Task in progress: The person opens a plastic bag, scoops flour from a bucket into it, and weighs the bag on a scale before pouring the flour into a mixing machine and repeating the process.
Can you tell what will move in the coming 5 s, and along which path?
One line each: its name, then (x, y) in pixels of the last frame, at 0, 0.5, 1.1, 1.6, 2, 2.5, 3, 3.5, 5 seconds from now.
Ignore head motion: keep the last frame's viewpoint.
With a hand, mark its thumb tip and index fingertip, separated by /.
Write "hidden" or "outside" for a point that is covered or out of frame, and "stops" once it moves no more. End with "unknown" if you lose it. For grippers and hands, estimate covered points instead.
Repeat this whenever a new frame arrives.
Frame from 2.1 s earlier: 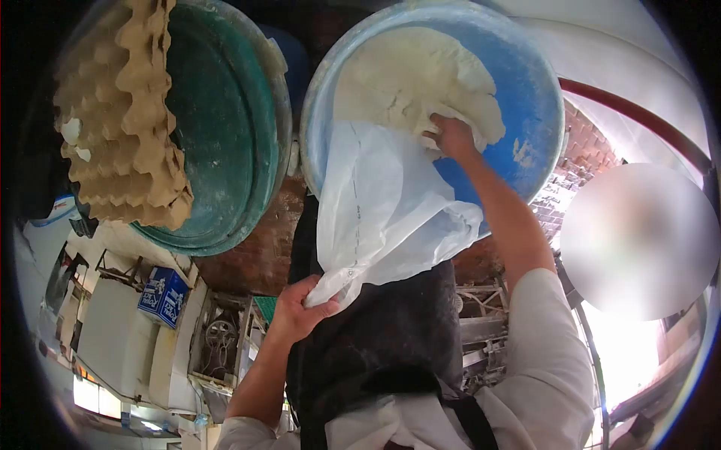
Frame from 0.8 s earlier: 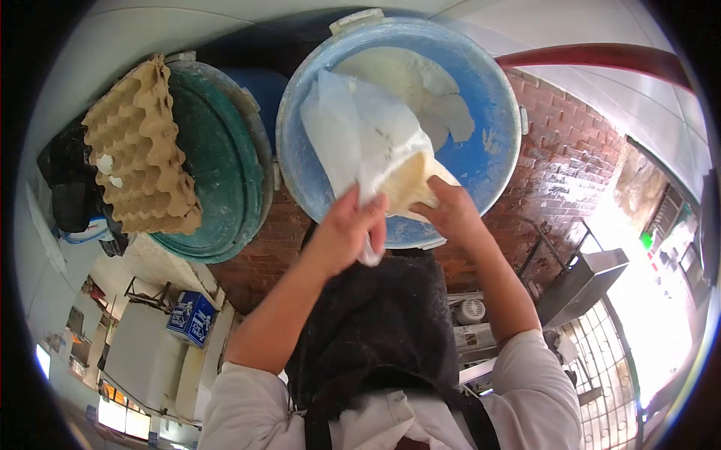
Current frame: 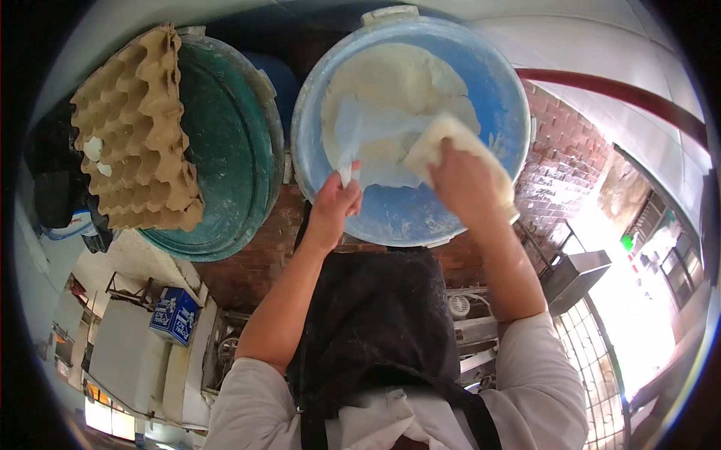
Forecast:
white plastic bag: (370, 141) (379, 163) (359, 140) (376, 116) (363, 150) (362, 142) (356, 135) (351, 99) (368, 130)
cut plastic jug scoop: (451, 155) (403, 97) (410, 112) (405, 152) (451, 98) (394, 82) (419, 118) (397, 135) (397, 78)
left hand: (355, 180)/(362, 168) (403, 265)/(401, 240) (325, 108)/(340, 102) (340, 137)/(354, 133) (392, 236)/(390, 211) (370, 216)/(376, 200) (331, 99)/(350, 100) (341, 109)/(343, 127) (347, 180)/(358, 167)
right hand: (432, 166)/(447, 153) (390, 101)/(395, 93) (444, 146)/(446, 128) (373, 163)/(380, 155) (431, 92)/(434, 86) (395, 91)/(404, 84) (448, 151)/(451, 136) (368, 162)/(376, 149) (422, 103)/(427, 90)

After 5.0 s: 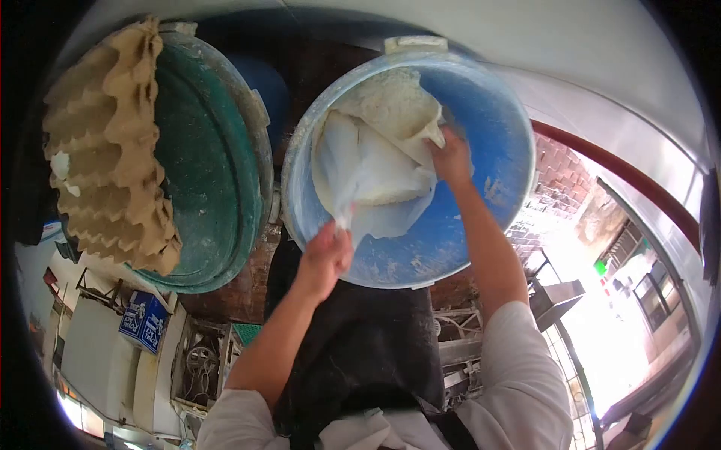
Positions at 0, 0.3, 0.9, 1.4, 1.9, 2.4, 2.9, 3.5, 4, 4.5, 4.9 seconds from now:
white plastic bag: (370, 174) (356, 196) (354, 182) (358, 193) (363, 181) (364, 154) (383, 187) (391, 182) (438, 297) (499, 445) hidden
cut plastic jug scoop: (403, 112) (426, 175) (449, 172) (385, 112) (440, 152) (412, 207) (450, 128) (409, 138) stops
left hand: (343, 231)/(354, 213) (330, 151)/(355, 148) (368, 249)/(373, 230) (383, 315)/(384, 281) (334, 212)/(356, 199) (335, 174)/(355, 168) (344, 197)/(363, 193) (345, 195)/(349, 212) (338, 264)/(351, 269) outside unknown
right hand: (425, 141)/(433, 127) (458, 216)/(466, 199) (447, 158)/(458, 151) (380, 118)/(390, 109) (471, 193)/(481, 181) (393, 223)/(407, 205) (461, 161)/(473, 145) (423, 213)/(424, 217) (504, 316)/(492, 312) (588, 404)/(564, 393) unknown

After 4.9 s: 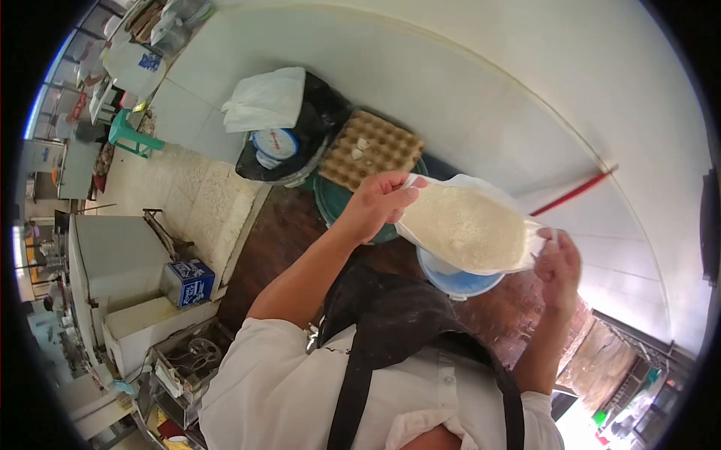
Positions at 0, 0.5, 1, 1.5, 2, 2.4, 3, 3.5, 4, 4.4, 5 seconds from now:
white plastic bag: (466, 226) (209, 76) (214, 76) (220, 79) (209, 78) (203, 76) (222, 83) (239, 89) hidden hidden hidden
left hand: (416, 193)/(424, 188) (163, 54)/(182, 45) (178, 46)/(183, 50) (232, 125)/(237, 127) (242, 129)/(246, 131) (242, 131)/(246, 130) (191, 78)/(185, 80) (178, 80)/(178, 79) (183, 115)/(180, 110) (192, 120)/(188, 114) (193, 122)/(190, 116)
right hand: (552, 242)/(542, 232) (270, 19)/(279, 18) (226, 30)/(232, 32) (238, 41)/(261, 20) (226, 41)/(232, 38) (214, 45)/(224, 45) (228, 48)/(242, 36) (436, 238)/(439, 242) (470, 230)/(475, 230) (465, 235)/(467, 242) (466, 228)/(474, 228)

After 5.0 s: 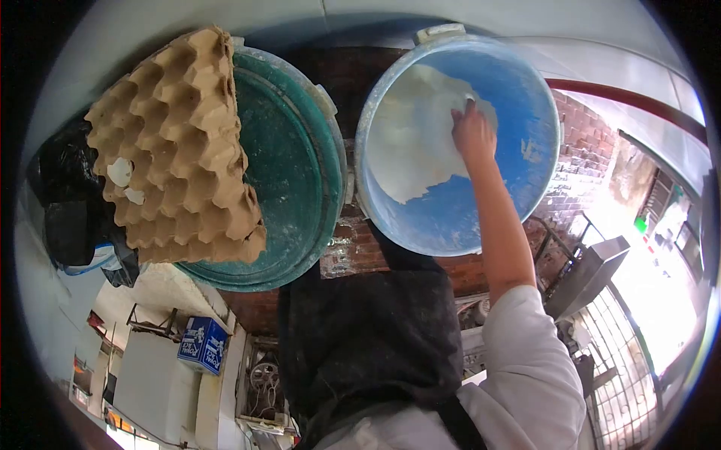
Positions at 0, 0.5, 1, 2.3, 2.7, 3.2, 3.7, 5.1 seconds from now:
cut plastic jug scoop: (453, 118) (461, 172) (398, 140) outside hidden hidden hidden hidden
right hand: (454, 120)/(469, 110) (456, 156)/(457, 139) (393, 156)/(404, 147) outside unknown

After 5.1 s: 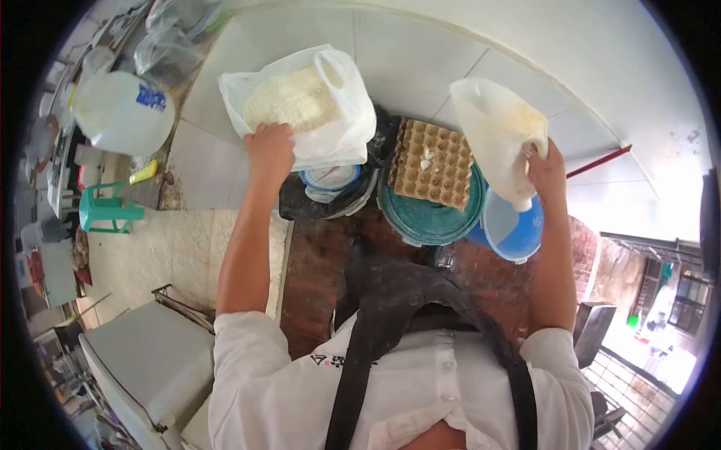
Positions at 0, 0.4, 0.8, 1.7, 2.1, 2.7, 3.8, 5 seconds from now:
white plastic bag: (299, 103) (304, 111) (304, 111) (304, 111) (304, 111) (283, 108) (296, 106) (346, 113)
cut plastic jug scoop: (501, 135) (540, 216) (515, 223) (514, 219) (539, 189) (333, 42) (309, 17) (516, 231)
left hand: (289, 144)/(288, 139) (276, 176)/(266, 174) (297, 174)/(274, 176) (279, 186)/(259, 186) (338, 99)/(296, 88) (375, 129)/(361, 100) (372, 109)/(365, 92) (336, 103)/(304, 83)
right hand: (529, 146)/(530, 142) (547, 221)/(551, 219) (516, 217)/(513, 214) (524, 234)/(525, 229) (566, 218)/(566, 203) (378, 35)/(381, 9) (322, 49)/(309, 53) (515, 227)/(513, 227)

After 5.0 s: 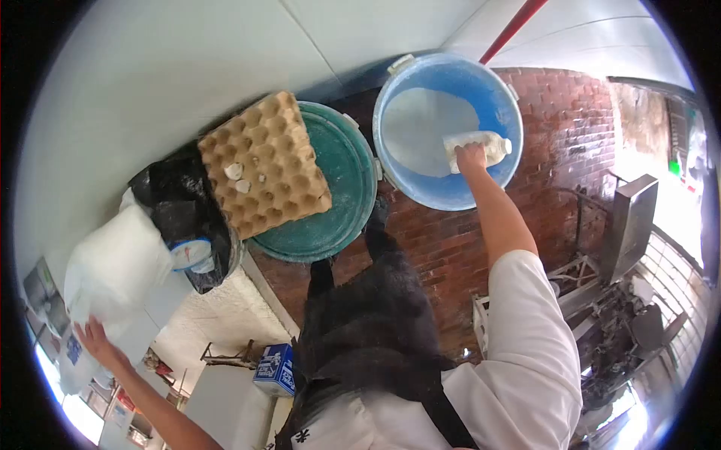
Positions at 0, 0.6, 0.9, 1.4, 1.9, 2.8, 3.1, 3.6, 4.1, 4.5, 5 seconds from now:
white plastic bag: (115, 270) (117, 266) (111, 274) (96, 312) (98, 306) (99, 307) (102, 306) (99, 307) (100, 321) (100, 328) (168, 426)
cut plastic jug scoop: (473, 148) (418, 141) (450, 140) (111, 377) (59, 337) hidden (95, 377) (245, 363) hidden hidden hidden
left hand: (92, 321)/(79, 320) (93, 319)/(81, 320) (95, 320)/(87, 313) (92, 314)/(86, 303) (94, 328)/(81, 312) (93, 335)/(76, 317) (79, 326)/(67, 301) (83, 329)/(70, 301) (83, 332)/(81, 329) (103, 366)/(98, 360) (196, 378)/(198, 365)
right hand: (461, 154)/(459, 152) (440, 164)/(440, 151) (469, 177)/(472, 162) outside (61, 358)/(54, 356) unknown

